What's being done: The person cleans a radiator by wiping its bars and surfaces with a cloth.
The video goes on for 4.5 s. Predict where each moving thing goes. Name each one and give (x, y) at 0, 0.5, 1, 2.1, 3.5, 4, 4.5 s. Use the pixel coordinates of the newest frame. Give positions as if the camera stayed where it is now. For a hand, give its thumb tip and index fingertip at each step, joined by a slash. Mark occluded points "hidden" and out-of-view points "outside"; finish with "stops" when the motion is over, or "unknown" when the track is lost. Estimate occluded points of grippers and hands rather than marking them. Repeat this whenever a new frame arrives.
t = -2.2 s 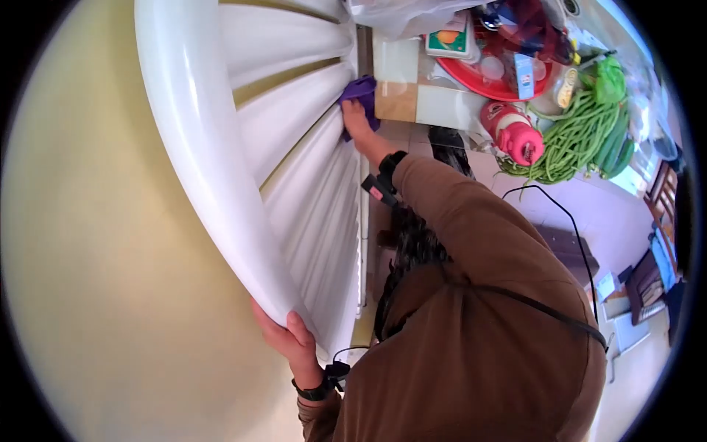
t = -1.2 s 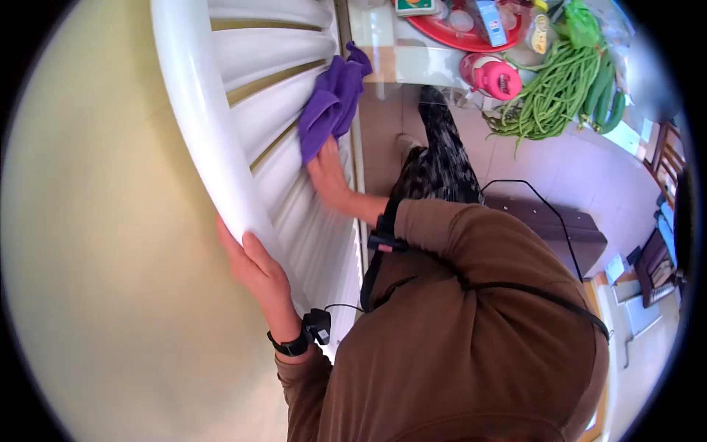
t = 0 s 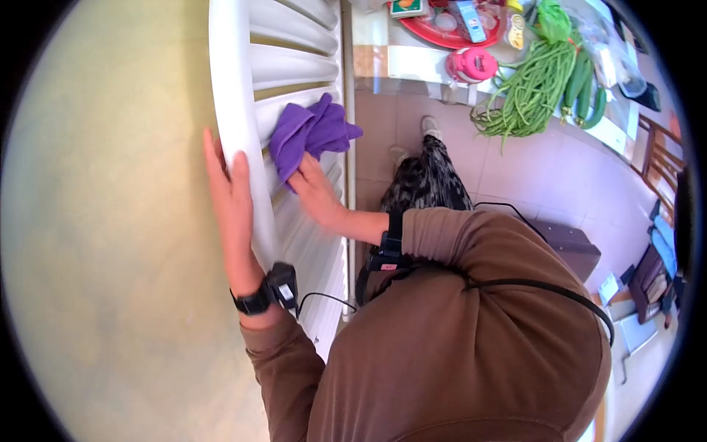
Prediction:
purple cloth: (310, 134) (347, 123) (347, 129) (330, 156) (306, 227) (324, 196) (341, 171)
left hand: (236, 153)/(217, 134) (267, 212)/(235, 202) (266, 211)/(237, 199) (280, 257)/(247, 245) (272, 255)/(250, 241) (274, 259)/(249, 247) (272, 263)/(244, 255)
right hand: (287, 171)/(283, 152) (328, 123)/(330, 124) (333, 131)/(331, 133) (318, 154)/(329, 143) (297, 254)/(293, 232) (325, 207)/(320, 208) (338, 176)/(338, 176)

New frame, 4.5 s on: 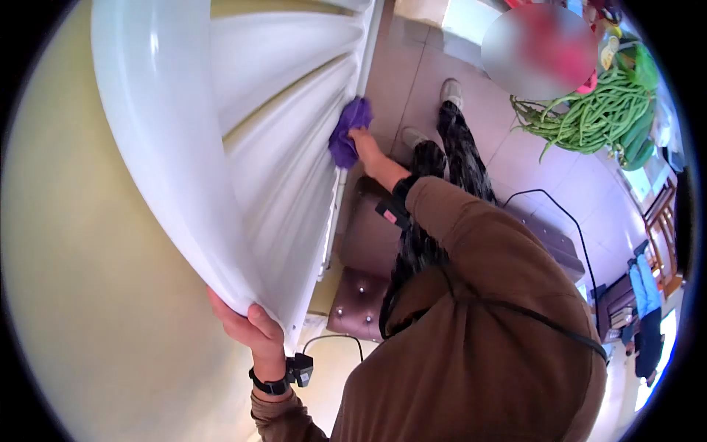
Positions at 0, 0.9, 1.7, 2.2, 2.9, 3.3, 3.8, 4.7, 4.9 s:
purple cloth: (349, 130) (296, 269) (363, 319) (336, 307) (305, 290) (319, 225) (306, 302) (327, 207) (311, 262)
left hand: (251, 305)/(207, 277) (239, 320)/(201, 293) (350, 317)/(353, 298) (327, 314)/(324, 298) (294, 307)/(301, 276) (308, 244)/(306, 220) (292, 322)/(296, 286) (322, 223)/(315, 203) (305, 278)/(306, 250)
right hand: (345, 137)/(343, 135) (277, 295)/(270, 265) (385, 342)/(368, 325) (289, 377)/(276, 374) (276, 336)/(254, 335) (280, 336)/(252, 337) (262, 340)/(252, 325) (258, 332)/(249, 313) (259, 336)/(250, 318)

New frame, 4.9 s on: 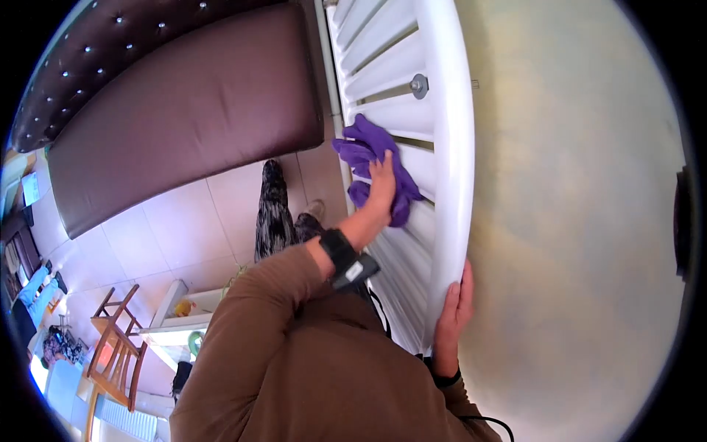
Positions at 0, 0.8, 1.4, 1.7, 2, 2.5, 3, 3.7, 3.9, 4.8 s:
purple cloth: (378, 164) (373, 117) (347, 121) (351, 146) (383, 111) (371, 40) (348, 84) (366, 21) outside (337, 4)
left hand: (385, 151)/(383, 158) (383, 114)/(376, 106) (359, 115)/(357, 113) (347, 123)/(359, 130) (395, 107)/(399, 102) (397, 56)/(399, 42) (359, 66)/(348, 68) (390, 12)/(391, 22) outside outside
right hand: (457, 284)/(464, 260) (458, 287)/(467, 267) (459, 288)/(462, 271) (458, 289)/(466, 266) (458, 287)/(465, 262) (458, 285)/(465, 264) (458, 289)/(466, 270) (462, 281)/(474, 261) (470, 171)/(507, 134) (429, 77)/(480, 65)

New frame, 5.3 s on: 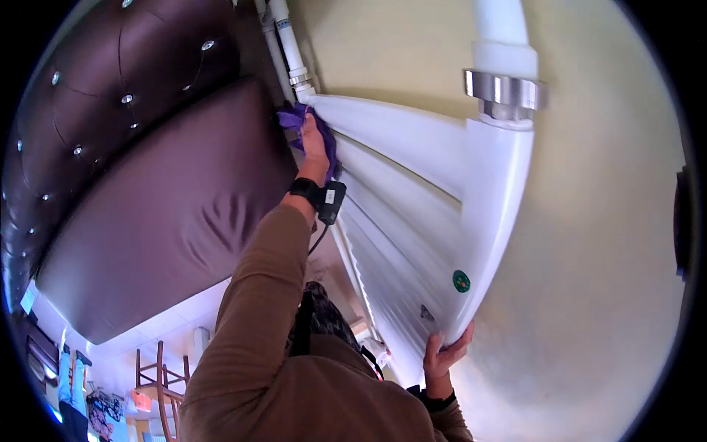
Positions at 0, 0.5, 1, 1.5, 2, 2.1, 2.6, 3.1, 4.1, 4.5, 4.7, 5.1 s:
purple cloth: (310, 133) (374, 99) (425, 248) (520, 219) (482, 304) (474, 316) (458, 416) outside outside outside outside outside
left hand: (308, 113)/(313, 114) (418, 121)/(417, 85) (473, 299)/(472, 222) (554, 248)/(568, 219) (480, 336)/(500, 323) (470, 347)/(488, 336) (482, 435)/(509, 394) outside outside outside outside unknown
right hand: (432, 335)/(470, 316) (432, 338)/(471, 318) (432, 342)/(474, 325) (433, 350)/(476, 330) (434, 350)/(486, 334) (438, 351)/(490, 335) (432, 367)/(488, 341) (435, 361)/(478, 341) stops

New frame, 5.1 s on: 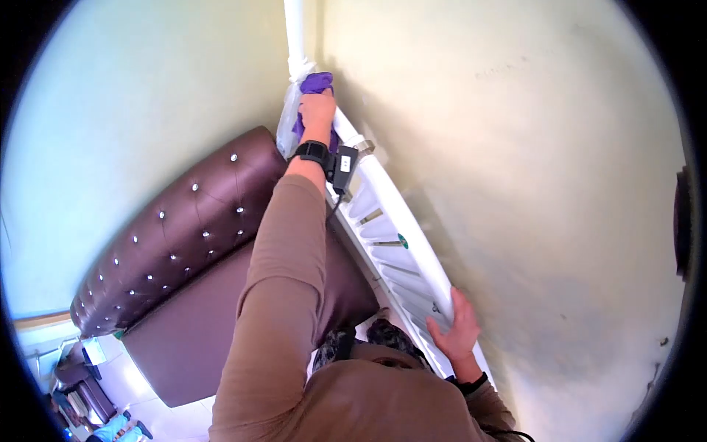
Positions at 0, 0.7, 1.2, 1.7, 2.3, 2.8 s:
purple cloth: (317, 99) (356, 200) (366, 182) (355, 170) (390, 242) (372, 192)
left hand: (331, 88)/(306, 99) (363, 196)/(362, 185) (388, 191)/(380, 160) (399, 202)/(390, 179) (406, 254)/(400, 233) (388, 209)/(369, 190)

